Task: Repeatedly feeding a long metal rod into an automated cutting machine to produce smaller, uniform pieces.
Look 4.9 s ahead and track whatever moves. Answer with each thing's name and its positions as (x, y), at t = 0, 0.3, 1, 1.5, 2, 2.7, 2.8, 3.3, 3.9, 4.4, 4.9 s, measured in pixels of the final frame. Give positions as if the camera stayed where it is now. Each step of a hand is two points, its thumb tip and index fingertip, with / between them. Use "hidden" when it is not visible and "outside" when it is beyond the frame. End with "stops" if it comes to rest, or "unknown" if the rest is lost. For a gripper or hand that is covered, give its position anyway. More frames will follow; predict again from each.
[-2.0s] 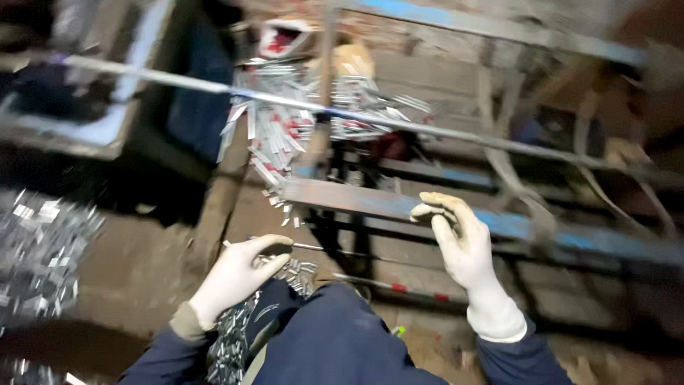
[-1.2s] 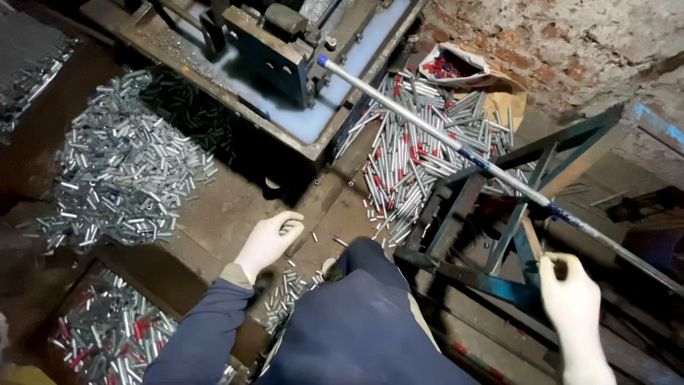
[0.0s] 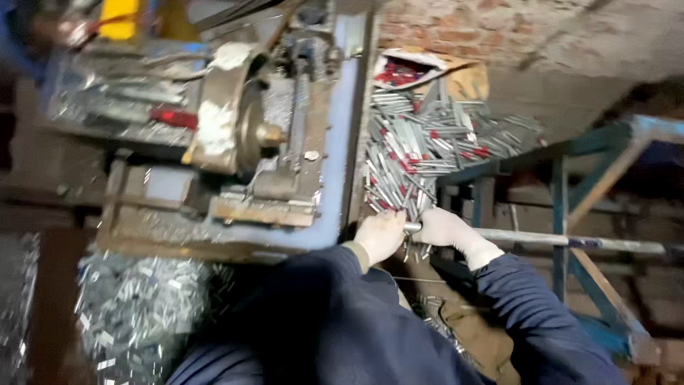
long silver metal rod: (534, 238) (539, 241) (546, 239) (519, 235) (468, 224) (472, 225) (469, 223) (465, 205) (473, 220) (476, 202) (474, 216)
small blue plastic end cap: hidden hidden hidden (379, 216) (296, 204) (293, 207) (292, 202) (288, 182) (287, 198) (294, 180) (284, 199)
left hand: (403, 232)/(399, 223) (389, 225)/(384, 228) (392, 226)/(387, 226) (382, 221)/(383, 191) (310, 223)/(296, 184) (315, 220)/(302, 186) (321, 225)/(316, 198) (351, 195)/(346, 187) (344, 208)/(339, 203) (349, 193)/(344, 182) (341, 207)/(336, 202)
right hand: (409, 240)/(423, 236) (423, 239)/(426, 234) (411, 239)/(416, 238) (445, 232)/(450, 218) (383, 223)/(395, 221) (372, 221)/(385, 220) (373, 220)/(382, 218) (372, 202)/(385, 197) (412, 222)/(435, 217) (422, 204)/(431, 194) (423, 207)/(425, 211)

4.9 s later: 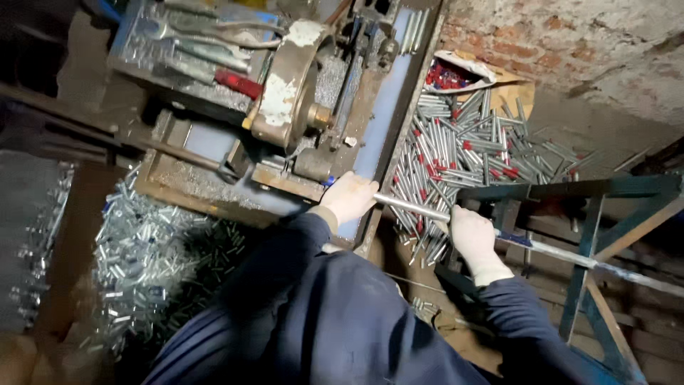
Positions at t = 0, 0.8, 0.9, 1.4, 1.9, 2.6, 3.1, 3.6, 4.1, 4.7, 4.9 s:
long silver metal rod: (504, 236) (516, 224) (517, 223) (532, 248) (580, 271) (576, 268) (579, 270) (584, 271) (578, 274) (590, 276) (608, 278)
small blue plastic end cap: (329, 182) (340, 165) (337, 166) (328, 184) (419, 221) hidden hidden hidden hidden hidden hidden
left hand: (376, 200)/(372, 194) (383, 187)/(382, 177) (379, 185)/(380, 174) (368, 202)/(381, 179) (410, 240)/(424, 209) (416, 227)/(411, 223) (420, 230)/(417, 219) (431, 242)/(414, 230) (423, 247)/(410, 237) (434, 242)/(416, 236) (429, 234)/(425, 216)
right hand: (457, 216)/(458, 221) (443, 208)/(454, 202) (420, 203)/(434, 196) (378, 205)/(388, 204) (464, 242)/(475, 242) (456, 239)/(463, 239) (455, 240)/(462, 241) (458, 228)/(458, 233) (451, 237)/(458, 237) stops

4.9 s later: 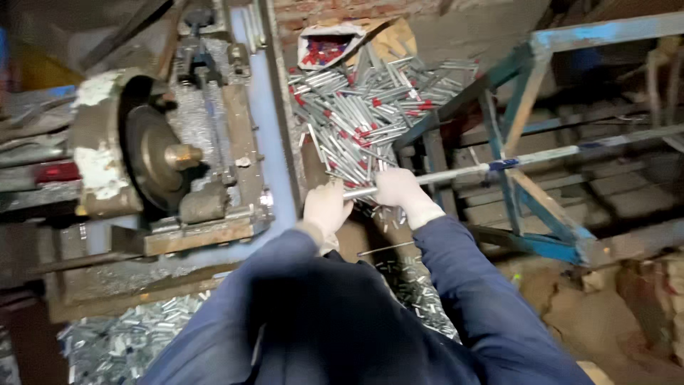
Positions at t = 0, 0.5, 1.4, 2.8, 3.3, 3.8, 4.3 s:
long silver metal rod: (502, 165) (521, 162) (492, 167) stops
left hand: (352, 206)/(340, 192) (351, 207)/(335, 198) (342, 204)/(335, 202) (349, 203)/(333, 205) (342, 209)/(326, 202) (304, 187)/(314, 183) (302, 205)/(316, 202)
right hand: (378, 195)/(384, 191) (370, 192)/(376, 189) (374, 192)/(376, 186) (372, 192)/(376, 185) (374, 190)/(376, 183) (309, 235)/(304, 214) (330, 120)/(335, 87)

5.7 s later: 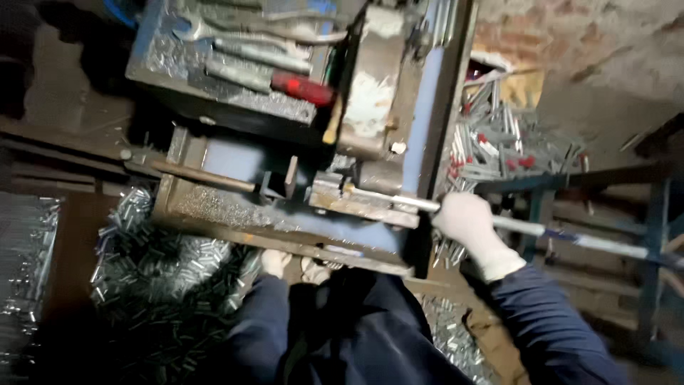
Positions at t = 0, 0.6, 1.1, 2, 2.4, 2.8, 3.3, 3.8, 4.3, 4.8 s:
long silver metal rod: (513, 225) (503, 223) (530, 236) (561, 239) (562, 239) (562, 240) (558, 230) (546, 225) (548, 227) (543, 223)
left hand: (277, 240)/(280, 244) (292, 254)/(292, 254) (327, 273)/(332, 276) (440, 221)/(431, 209) (436, 218)/(428, 210) (437, 219)/(431, 210) (440, 209)/(431, 203) (441, 205)/(433, 202) stops
right hand: (435, 219)/(445, 217) (444, 219)/(448, 215) (434, 222)/(440, 191) (540, 240)/(547, 237) (539, 242)/(549, 241) (540, 242)/(551, 240) (539, 232)/(552, 233) (540, 220)/(545, 224) (540, 225)/(545, 224) (548, 227)/(555, 234)

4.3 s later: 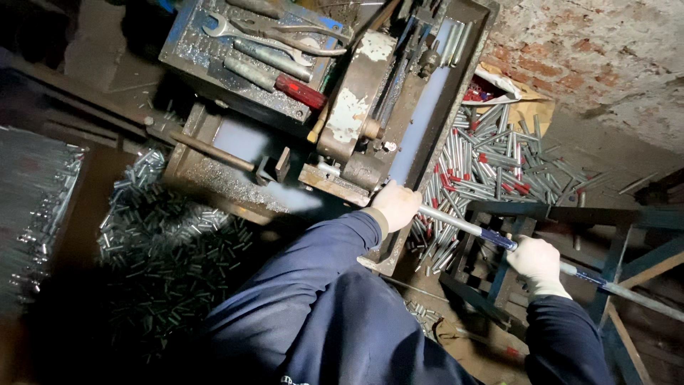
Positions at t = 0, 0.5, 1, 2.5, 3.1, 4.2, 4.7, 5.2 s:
long silver metal rod: (502, 242) (498, 239) (499, 240) (499, 238) (501, 230) (501, 228) (510, 235) (506, 245)
right hand: (506, 241)/(513, 242) (511, 245)/(518, 252) (511, 247)/(516, 249) (509, 249)/(521, 254) (489, 235)/(504, 228) (494, 236)/(501, 238) (516, 240)/(521, 230) (528, 262)/(537, 263)

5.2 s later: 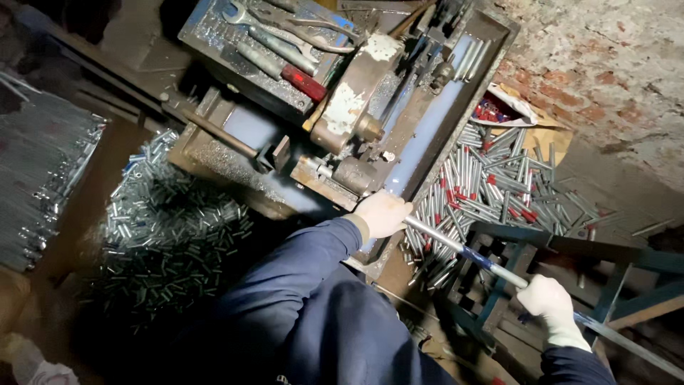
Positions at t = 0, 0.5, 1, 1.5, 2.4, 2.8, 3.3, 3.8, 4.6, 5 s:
long silver metal rod: (494, 268) (488, 265) (486, 257) (478, 250) (473, 243) (479, 248) (474, 242) (490, 264) (481, 259) (483, 260)
left hand: (406, 225)/(402, 216) (406, 225)/(401, 215) (406, 218)/(401, 215) (408, 213)/(405, 212) (416, 220)/(405, 215) (417, 214)/(405, 214) (410, 211)/(405, 211) (408, 222)/(400, 215) stops
right hand: (516, 290)/(526, 292) (507, 283)/(515, 287) (512, 281)/(520, 284) (515, 277)/(519, 281) (487, 254)/(493, 257) (484, 255)/(492, 254) (484, 254)/(492, 255) (531, 291)/(540, 286) (514, 284)/(520, 289) (511, 283)/(520, 288)

